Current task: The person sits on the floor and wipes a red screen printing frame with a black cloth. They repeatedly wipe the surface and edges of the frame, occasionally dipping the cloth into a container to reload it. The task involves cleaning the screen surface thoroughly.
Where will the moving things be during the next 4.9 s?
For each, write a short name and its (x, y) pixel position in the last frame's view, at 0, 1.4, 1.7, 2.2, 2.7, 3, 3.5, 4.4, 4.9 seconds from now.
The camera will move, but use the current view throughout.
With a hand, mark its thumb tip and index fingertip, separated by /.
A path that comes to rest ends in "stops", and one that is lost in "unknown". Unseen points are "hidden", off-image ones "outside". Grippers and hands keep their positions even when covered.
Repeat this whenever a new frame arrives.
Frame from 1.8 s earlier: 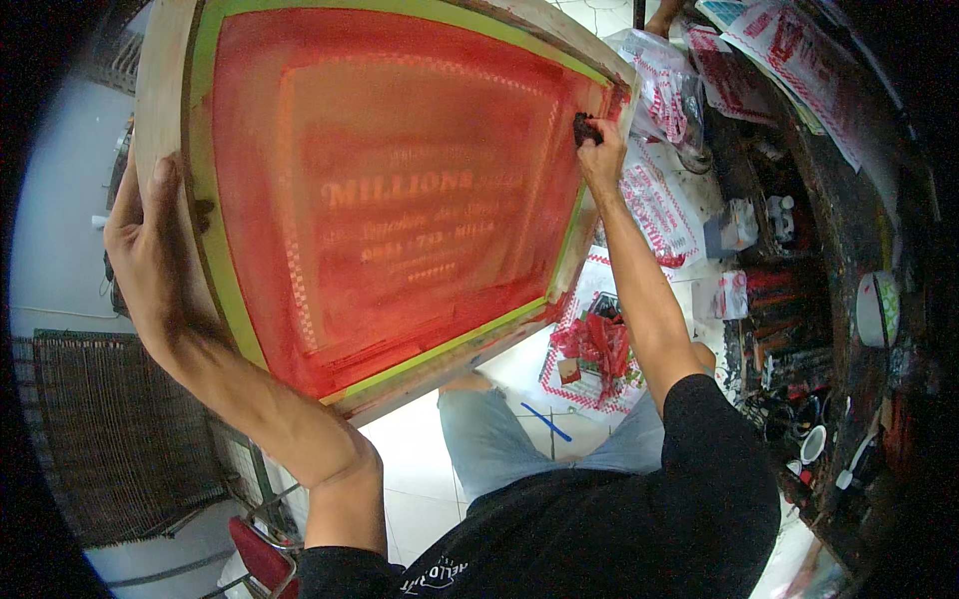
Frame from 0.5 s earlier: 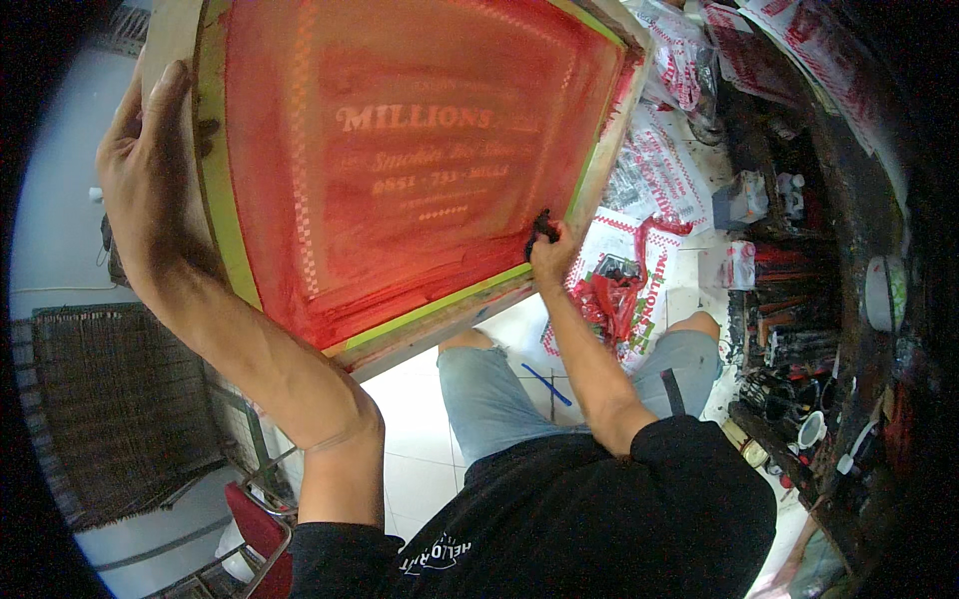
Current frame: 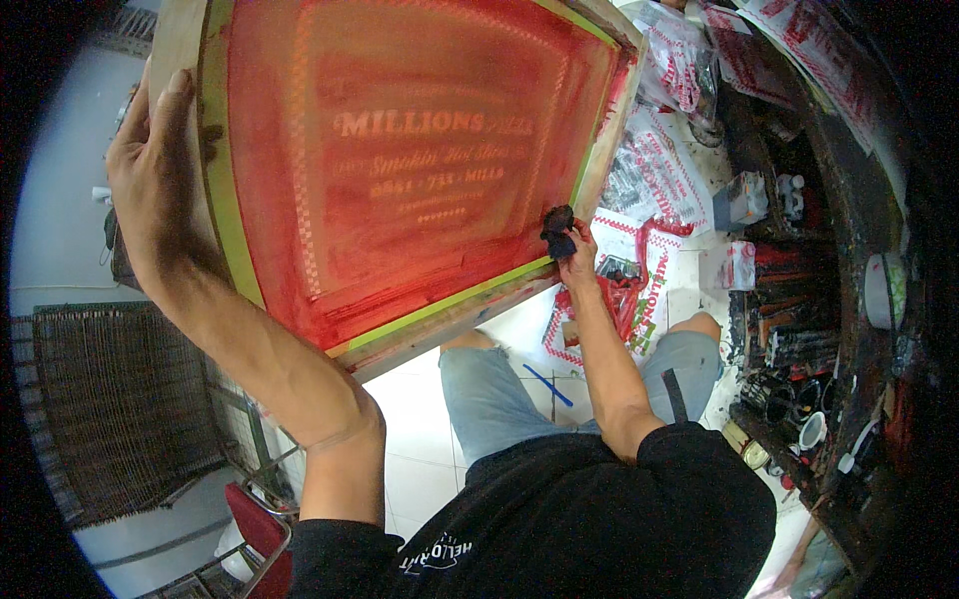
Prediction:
red screen printing frame: (420, 147) (423, 146) (426, 142) (431, 143) (458, 153) (472, 150) (467, 151) (486, 146) (473, 133)
black cloth: (559, 232) (466, 249) (500, 237) (480, 246) (610, 233) (753, 245) (739, 248) (734, 299) (732, 299)
white plastic bottle: (733, 265) (733, 265) (733, 265) (733, 265) (733, 265) (733, 265) (725, 268) (725, 235) (717, 237)
left hand: (182, 75)/(181, 58) (189, 64)/(193, 48) (192, 49)/(194, 38) (197, 51)/(198, 40) (208, 29)/(218, 11) outside outside outside outside
right hand: (559, 228)/(565, 220) (472, 267)/(475, 261) (493, 257)/(495, 249) (473, 267)/(476, 261) (621, 248)/(627, 235) (760, 268)/(766, 246) (729, 264)/(751, 236) (753, 272)/(746, 259) (748, 268)/(742, 256)

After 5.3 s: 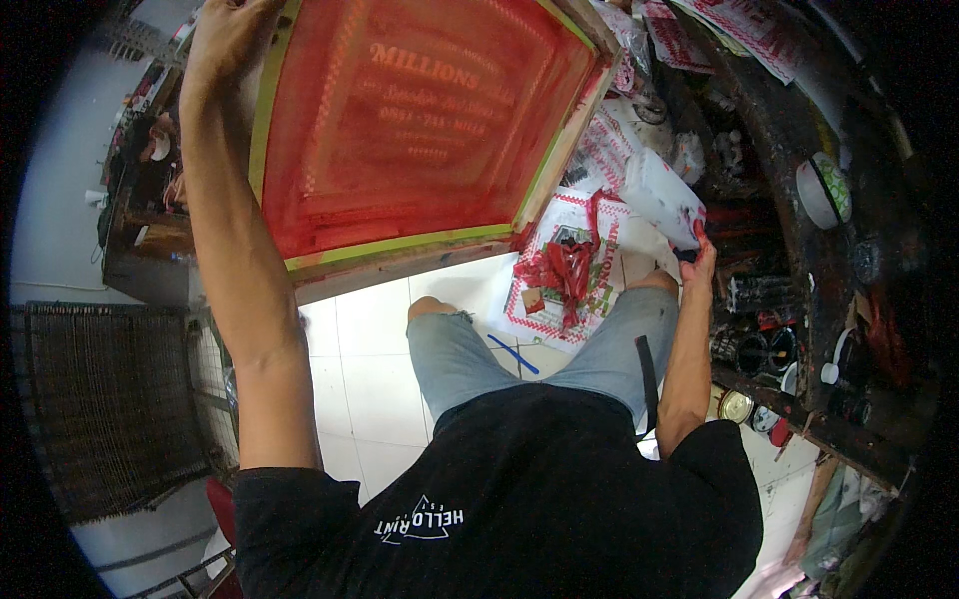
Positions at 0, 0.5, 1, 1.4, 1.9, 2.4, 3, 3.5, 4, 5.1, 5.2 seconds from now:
red screen printing frame: (423, 93) (405, 100) (392, 107) (362, 126) (370, 124) (371, 120) (391, 116) (382, 119) (385, 122) (388, 115) (390, 112)
black cloth: (688, 253) (687, 249) (714, 213) (676, 187) (396, 209) (424, 237) (400, 223) (410, 226) (469, 220) (494, 209) (494, 212)
white plastic bottle: (662, 196) (661, 195) (667, 201) (655, 215) (646, 205) stops
left hand: outside outside (253, 4)/outside (245, 10)/outside outside outside outside outside outside stops
right hand: (698, 222)/(691, 215) (695, 218)/(690, 210) (691, 203)/(723, 202) (668, 196)/(682, 178) (443, 230)/(422, 206) (440, 237)/(433, 224) (408, 238)/(407, 231) (413, 240)/(414, 229) (473, 221)/(471, 214) (485, 225)/(492, 217) (482, 225)/(489, 217)

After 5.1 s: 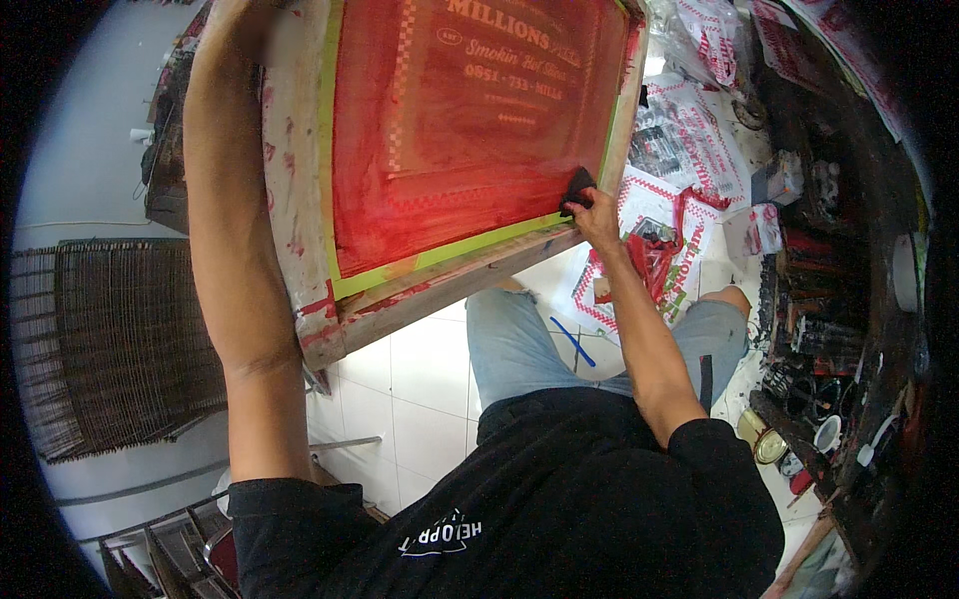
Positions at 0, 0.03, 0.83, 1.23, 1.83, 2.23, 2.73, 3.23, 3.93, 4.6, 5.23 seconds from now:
red screen printing frame: (487, 78) (489, 75) (487, 87) (479, 81) (474, 79) (473, 79) (457, 85) (457, 79) (456, 86) (496, 48) (525, 55)
black cloth: (577, 190) (577, 193) (551, 209) (540, 212) (584, 208) (588, 208) (574, 206) (498, 227) (374, 116) (351, 171) outside
right hand: (565, 206)/(573, 198) (562, 206)/(570, 197) (523, 214)/(532, 203) (519, 213)/(527, 204) (577, 207)/(580, 201) (590, 207)/(593, 200) (587, 204)/(592, 197) (494, 232)/(495, 215) (363, 152)/(339, 132) (387, 190)/(359, 162) outside

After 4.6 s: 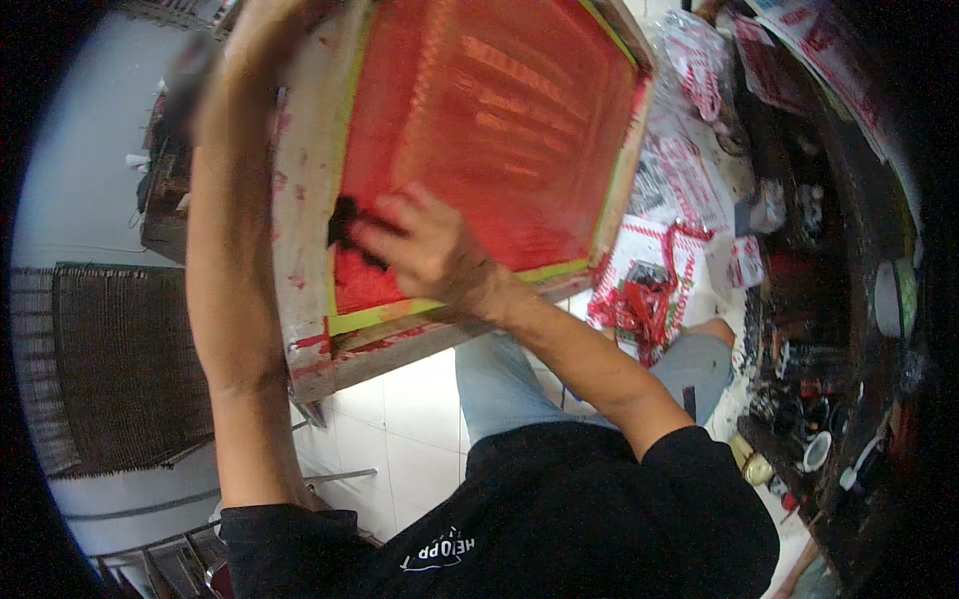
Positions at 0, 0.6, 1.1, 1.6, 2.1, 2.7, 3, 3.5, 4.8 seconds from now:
red screen printing frame: (491, 112) (520, 121) (522, 117) (528, 105) (530, 109) (539, 125) (563, 123) (532, 119) (524, 123)
black cloth: (354, 231) outside (469, 15) (398, 267) (410, 182) (534, 241) (605, 244) (535, 209) (592, 245)
right hand: (388, 248)/(361, 224) (484, 31)/(471, 16) (474, 53)/(468, 32) (419, 275)/(403, 260) (419, 231)/(416, 210) (535, 254)/(538, 238) (586, 242)/(590, 236) (534, 220)/(541, 210) (585, 255)/(591, 248)

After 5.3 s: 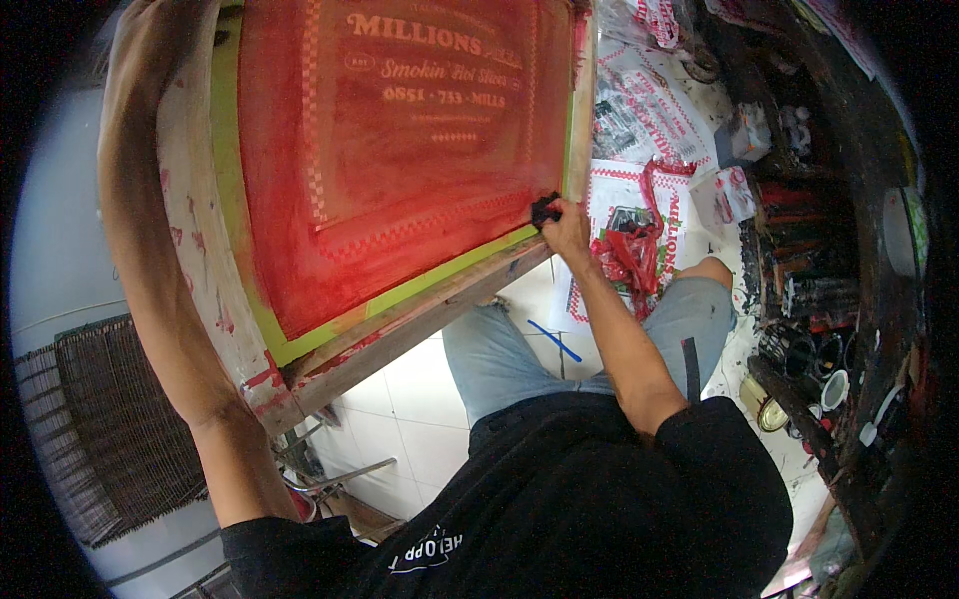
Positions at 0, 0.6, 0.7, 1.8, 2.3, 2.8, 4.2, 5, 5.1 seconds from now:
red screen printing frame: (417, 93) (429, 89) (409, 97) (393, 103) (408, 97) (409, 99) (416, 93) (399, 92) (398, 92)
black cloth: (545, 211) (571, 153) (561, 193) (532, 201) (555, 198) (552, 205) (552, 168) (551, 125) (553, 114)
right hand: (547, 217)/(548, 207) (568, 168)/(570, 157) (565, 196)/(567, 187) (541, 215)/(539, 199) (553, 213)/(550, 202) (544, 215)/(544, 205) (552, 178)/(554, 165) (550, 126)/(552, 119) (555, 114)/(557, 108)

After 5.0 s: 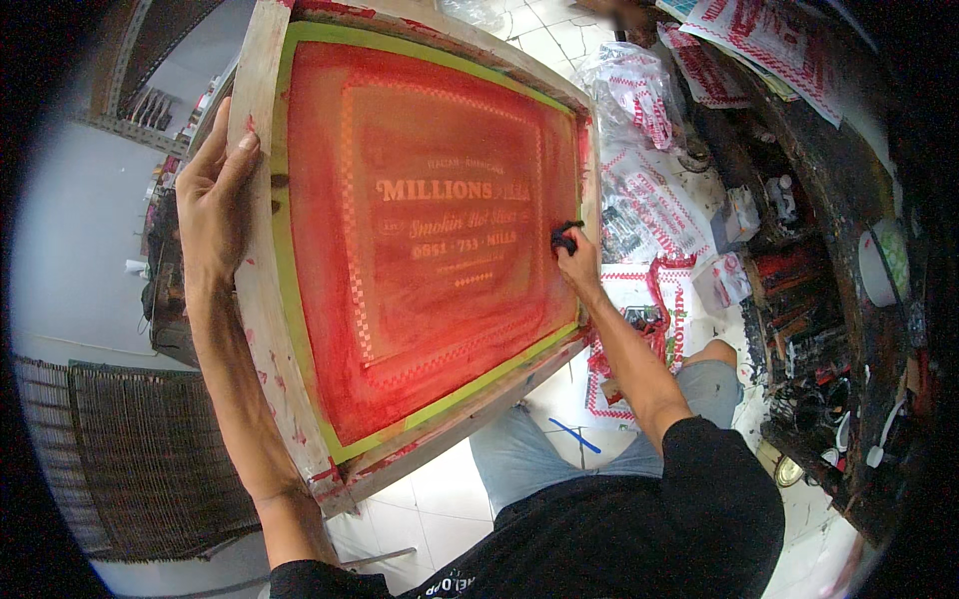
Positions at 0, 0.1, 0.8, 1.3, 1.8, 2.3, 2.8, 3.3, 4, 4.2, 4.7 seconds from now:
red screen printing frame: (442, 232) (442, 233) (450, 228) (448, 227) (448, 223) (433, 229) (424, 232) (417, 241) (445, 251) (453, 264) (431, 300)
black cloth: (565, 237) (566, 227) (542, 94) (566, 100) (551, 90) (534, 97) (326, 106) (311, 130) (526, 329) (630, 294) (706, 322)
left hand: (252, 133)/(235, 102) (252, 134)/(237, 102) (253, 134)/(237, 97) (252, 136)/(233, 98) (253, 134)/(235, 95) (257, 135)/(241, 98) (264, 138)/(245, 99) (265, 131)/(244, 94) (298, 145)/(249, 79) (307, 154)/(273, 69) (264, 202)/(242, 111)
right hand: (564, 238)/(565, 231) (567, 227)/(570, 220) (539, 98)/(539, 93) (565, 95)/(574, 100) (549, 94)/(553, 88) (544, 92)/(548, 87) (350, 99)/(342, 84) (332, 157)/(313, 140) (542, 337)/(537, 325) (641, 304)/(641, 289) (708, 321)/(712, 310)

